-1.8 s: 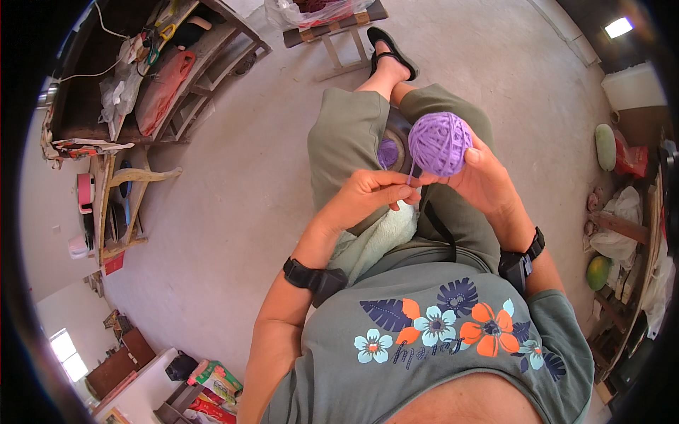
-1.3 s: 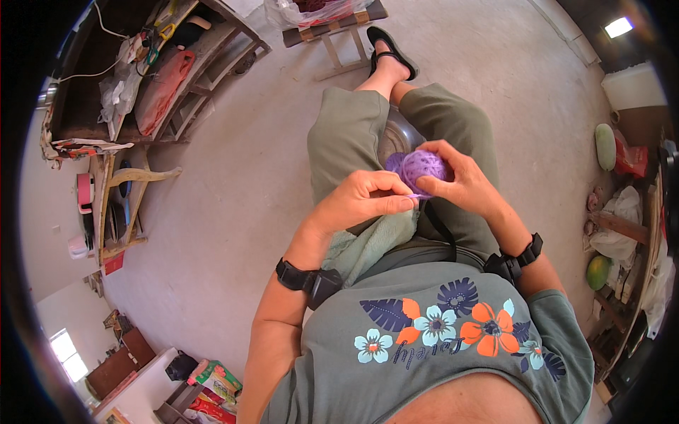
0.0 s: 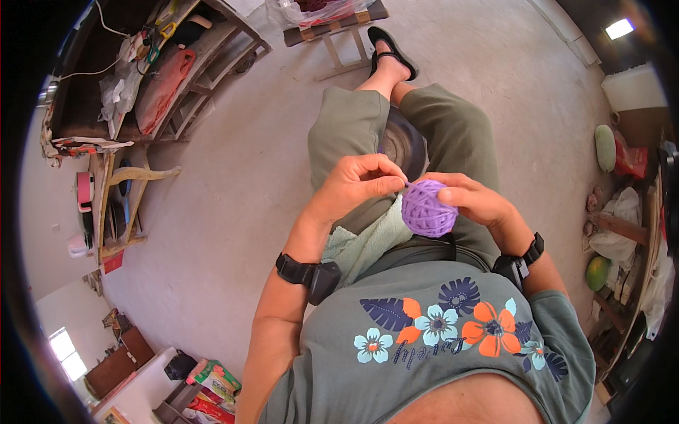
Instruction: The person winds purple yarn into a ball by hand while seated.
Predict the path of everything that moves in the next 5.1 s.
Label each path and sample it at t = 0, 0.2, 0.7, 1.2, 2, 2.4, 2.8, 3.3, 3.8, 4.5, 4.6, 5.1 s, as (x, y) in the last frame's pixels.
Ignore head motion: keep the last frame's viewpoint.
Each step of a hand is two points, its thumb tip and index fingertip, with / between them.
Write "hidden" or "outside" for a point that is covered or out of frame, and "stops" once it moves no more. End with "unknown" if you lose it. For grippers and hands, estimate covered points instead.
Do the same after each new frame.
large purple yarn ball: (429, 209) (438, 171) (425, 148) (430, 204) (421, 179) (431, 156) (421, 152) (429, 173) (427, 151) (431, 151) (431, 142) (421, 178)
left hand: (398, 184)/(402, 183) (397, 179)/(404, 178) (409, 209)/(418, 201) (402, 189)/(404, 187) (402, 201)/(404, 199) (394, 179)/(400, 178) (409, 211)/(413, 208) (397, 174)/(402, 175) (409, 211)/(414, 209) (399, 186)/(404, 187) (403, 195)/(407, 194) (401, 194)/(402, 194)
right hand: (433, 193)/(411, 193) (473, 159)/(426, 151) (431, 155)/(431, 126) (442, 183)/(413, 182) (424, 178)/(419, 152) (464, 153)/(425, 135) (428, 163)/(430, 129) (453, 163)/(418, 149) (438, 147)/(428, 137) (459, 149)/(426, 127) (453, 144)/(429, 122) (421, 179)/(421, 157)

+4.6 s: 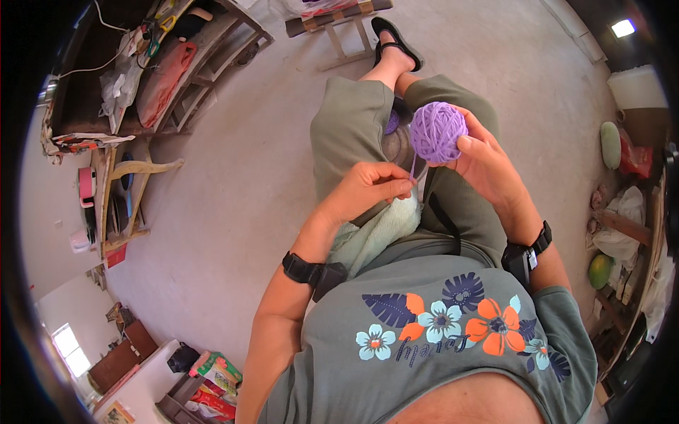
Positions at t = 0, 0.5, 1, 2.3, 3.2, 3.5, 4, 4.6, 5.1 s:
large purple yarn ball: (438, 132) (427, 169) (443, 149) (440, 134) (446, 135) (435, 139) (435, 198) (438, 135) (434, 190)
left hand: (408, 186)/(413, 185) (407, 186)/(407, 185) (403, 169)/(411, 169) (413, 194)/(420, 192) (407, 187)/(413, 185) (413, 201)/(418, 199) (405, 181)/(406, 180) (412, 208)/(418, 204) (400, 170)/(403, 169)
right hand: (462, 135)/(436, 112) (427, 171)/(428, 148) (477, 141)/(429, 126) (460, 135)/(438, 115) (472, 135)/(442, 113) (441, 145)/(442, 120) (448, 187)/(416, 178) (447, 139)/(445, 117) (448, 172)/(415, 163)

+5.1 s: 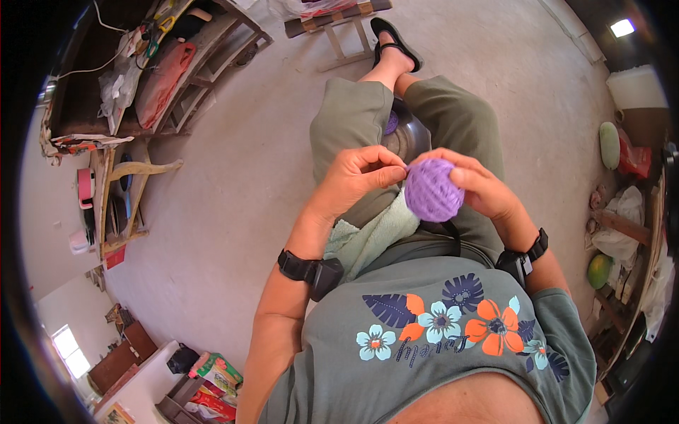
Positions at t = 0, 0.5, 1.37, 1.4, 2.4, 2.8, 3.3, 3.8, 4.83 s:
large purple yarn ball: (434, 191) (448, 126) (444, 145) (444, 143) (441, 192) (455, 125) (432, 197) (442, 154) (437, 184)
left hand: (400, 171)/(403, 170) (409, 192)/(420, 188) (399, 175)/(405, 174) (401, 178)/(406, 177) (402, 176)/(407, 174) (412, 196)/(418, 194) (402, 186)/(405, 181) (402, 170)/(414, 164) (401, 171)/(406, 169)
right hand: (448, 173)/(415, 164) (476, 127)/(443, 105) (471, 143)/(430, 128) (473, 139)/(434, 122) (458, 175)/(420, 172) (491, 124)/(446, 105) (431, 184)/(417, 173) (476, 141)/(427, 128) (457, 167)/(417, 162)

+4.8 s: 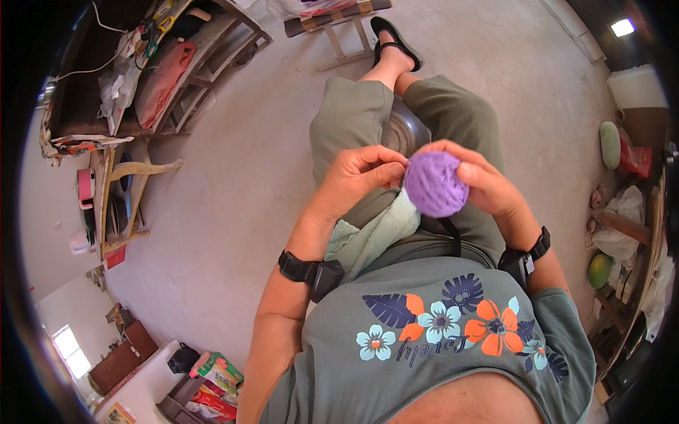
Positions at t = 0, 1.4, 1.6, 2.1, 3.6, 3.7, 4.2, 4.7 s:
large purple yarn ball: (437, 184) (452, 180) (460, 153) (438, 141) (434, 196) (443, 171) (442, 127) (439, 191)
left hand: (401, 171)/(407, 169) (406, 173)/(412, 170) (403, 172)/(411, 170) (416, 207)/(422, 200) (400, 171)/(404, 171) (399, 171)/(405, 169) (414, 205)/(421, 198) (401, 172)/(405, 171)
right hand: (457, 168)/(418, 162) (478, 163)/(429, 157) (500, 146)/(446, 123) (442, 146)/(447, 117) (450, 181)/(415, 167) (472, 163)/(426, 139) (449, 136)/(447, 108) (463, 176)/(420, 158)

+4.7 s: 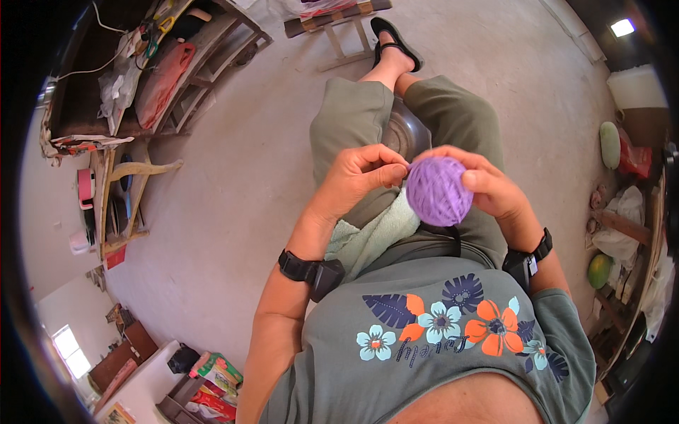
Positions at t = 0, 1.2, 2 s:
large purple yarn ball: (439, 191) (449, 186) (430, 169)
left hand: (401, 172)/(405, 171) (401, 171)/(405, 170) (405, 194)/(411, 188)
right hand: (464, 175)/(420, 158) (474, 169)/(425, 157) (431, 176)/(427, 141)

